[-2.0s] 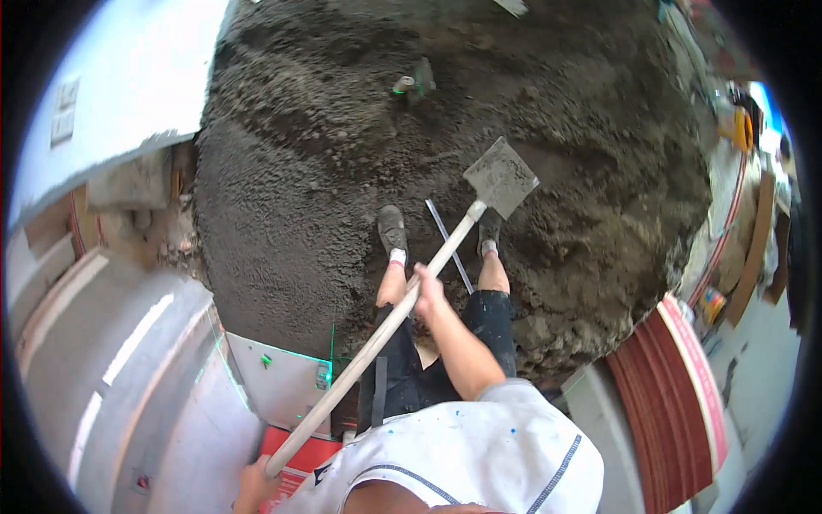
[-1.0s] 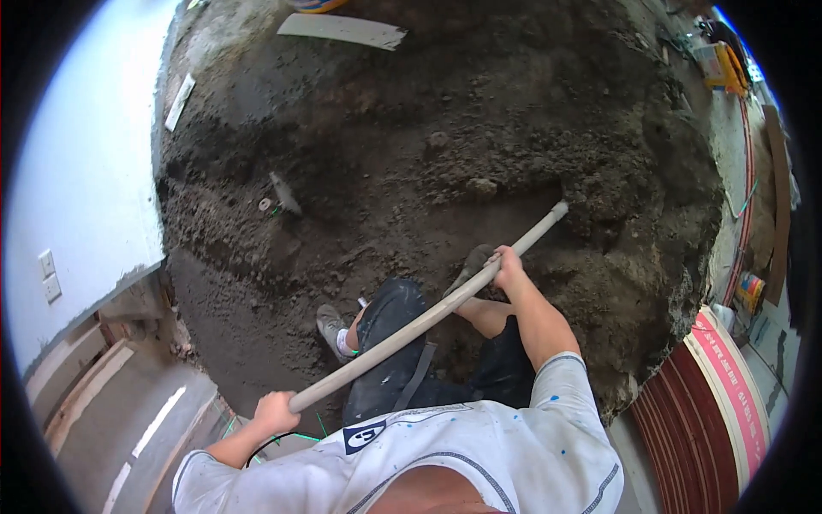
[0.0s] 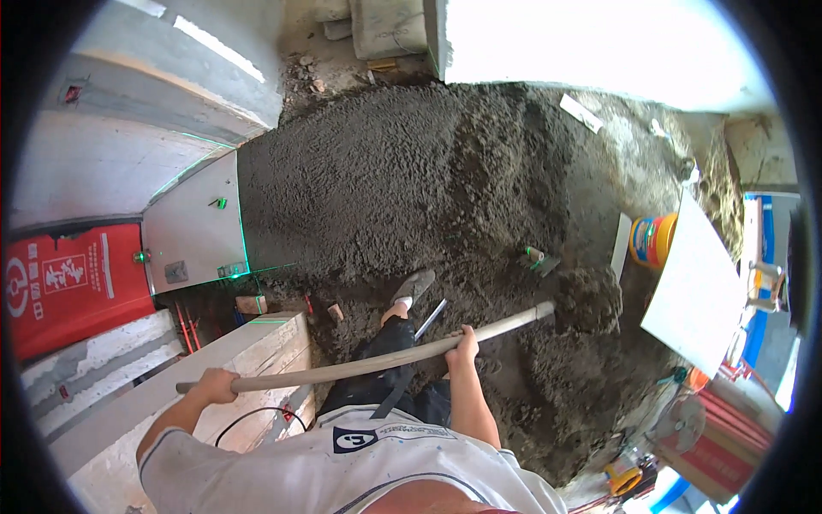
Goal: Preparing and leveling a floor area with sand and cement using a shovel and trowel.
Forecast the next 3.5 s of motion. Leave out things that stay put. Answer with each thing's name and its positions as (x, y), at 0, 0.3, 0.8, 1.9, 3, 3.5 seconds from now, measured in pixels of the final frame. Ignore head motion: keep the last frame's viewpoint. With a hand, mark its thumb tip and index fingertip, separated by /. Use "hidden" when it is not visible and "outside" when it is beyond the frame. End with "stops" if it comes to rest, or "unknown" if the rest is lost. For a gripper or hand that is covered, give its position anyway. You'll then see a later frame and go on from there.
long-handled shovel: (417, 353) (412, 281) (447, 336) (513, 364) (423, 384) (621, 504)
left hand: (234, 395)/(236, 389) (258, 404)/(261, 401) (218, 367)/(221, 356) (462, 320)/(463, 316) (197, 411)/(203, 389) unknown
right hand: (464, 326)/(463, 331) (450, 244)/(452, 250) (458, 318)/(454, 322) (535, 376)/(533, 380) (465, 354)/(461, 357) outside

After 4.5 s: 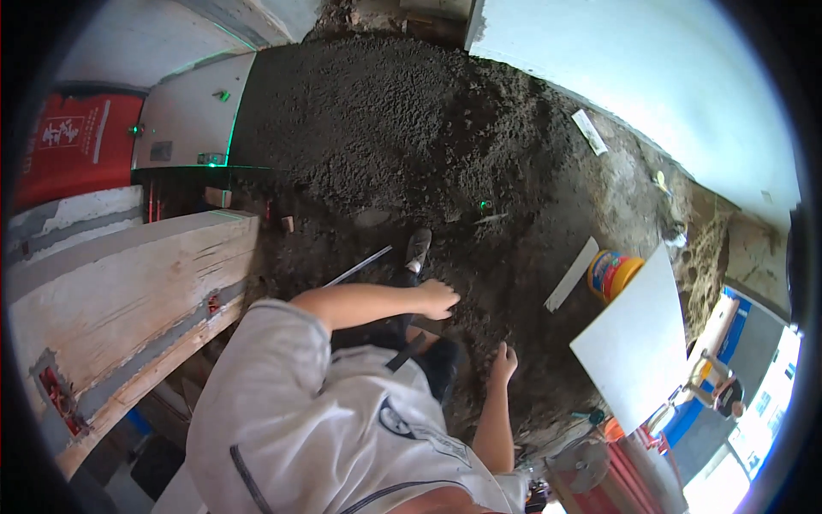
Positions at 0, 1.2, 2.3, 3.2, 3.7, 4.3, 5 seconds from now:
notched steel trowel: (491, 218) (544, 139) (509, 211) (522, 218) (517, 218) (499, 175) (452, 181)
left hand: (451, 320)/(452, 308) (472, 252)/(473, 249) (441, 258)/(442, 259) (434, 257)/(436, 258) (438, 257)/(440, 258) (442, 247)/(445, 248) (447, 226)/(447, 226)
right hand: (506, 345)/(501, 348) (509, 153)/(512, 157) (482, 200)/(484, 206) (499, 207)/(498, 215) (501, 204)/(500, 207) (471, 165)/(473, 173) (446, 183)/(453, 178)

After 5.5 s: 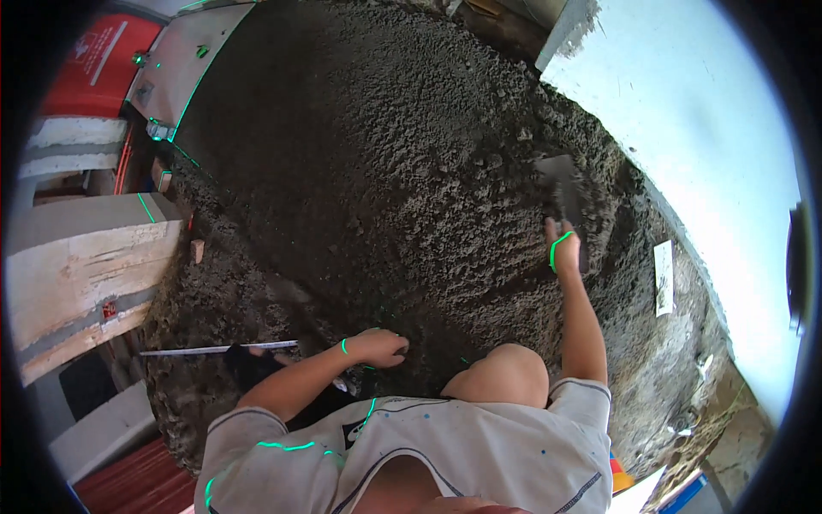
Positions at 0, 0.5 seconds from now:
notched steel trowel: (565, 206) (574, 167)
right hand: (546, 221)/(554, 226) (555, 188)/(561, 200)

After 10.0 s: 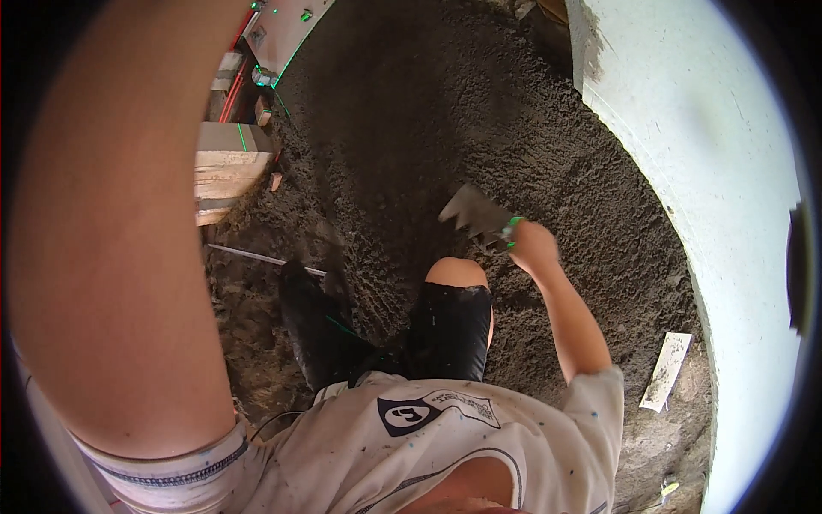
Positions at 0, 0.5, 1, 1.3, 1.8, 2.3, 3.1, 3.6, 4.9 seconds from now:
notched steel trowel: (485, 218) (582, 259) (471, 183) (485, 168) (472, 281) (391, 255) (422, 293) (410, 305) (438, 277)
right hand: (532, 246)/(532, 240) (585, 277)/(595, 275) (478, 199)/(480, 204) (487, 178)/(500, 170) (470, 290)/(471, 295) (397, 250)/(406, 243) (402, 290)/(406, 293) (395, 303)/(394, 307) (420, 280)/(423, 287)

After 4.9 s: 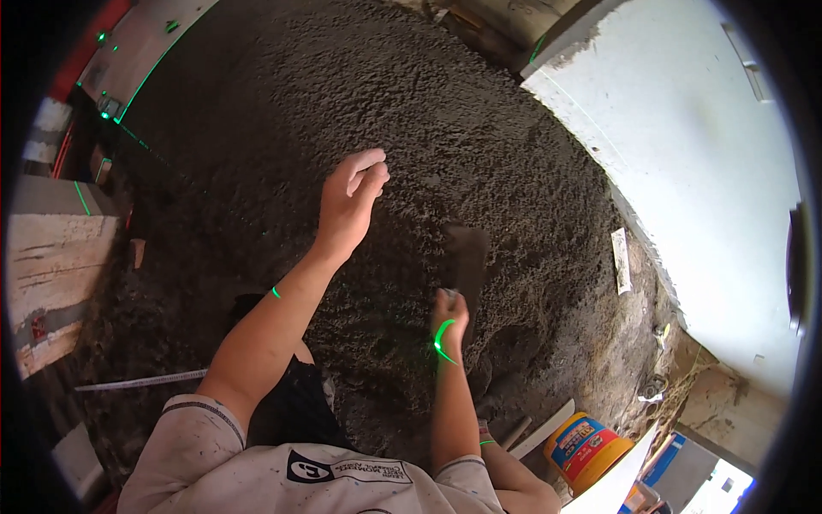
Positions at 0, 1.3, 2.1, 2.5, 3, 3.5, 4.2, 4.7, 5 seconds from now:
notched steel trowel: (462, 276) (446, 413) (530, 313) (531, 292) (545, 254) (401, 301) (282, 265) (470, 296) (333, 197)
left hand: (379, 165)/(382, 154) (474, 203)/(469, 189) (473, 207)/(464, 194) (468, 209)/(461, 194) (433, 193)/(428, 174) (421, 180)/(425, 169) (408, 172)/(411, 161) (414, 167)/(418, 158) (407, 169)/(411, 160)
right hand: (441, 291)/(443, 299) (420, 429)/(435, 429) (519, 326)/(514, 336) (530, 305)/(537, 304) (546, 263)/(553, 267) (444, 326)/(440, 314) (301, 326)/(313, 323) (453, 312)/(452, 325) (349, 251)/(353, 253)

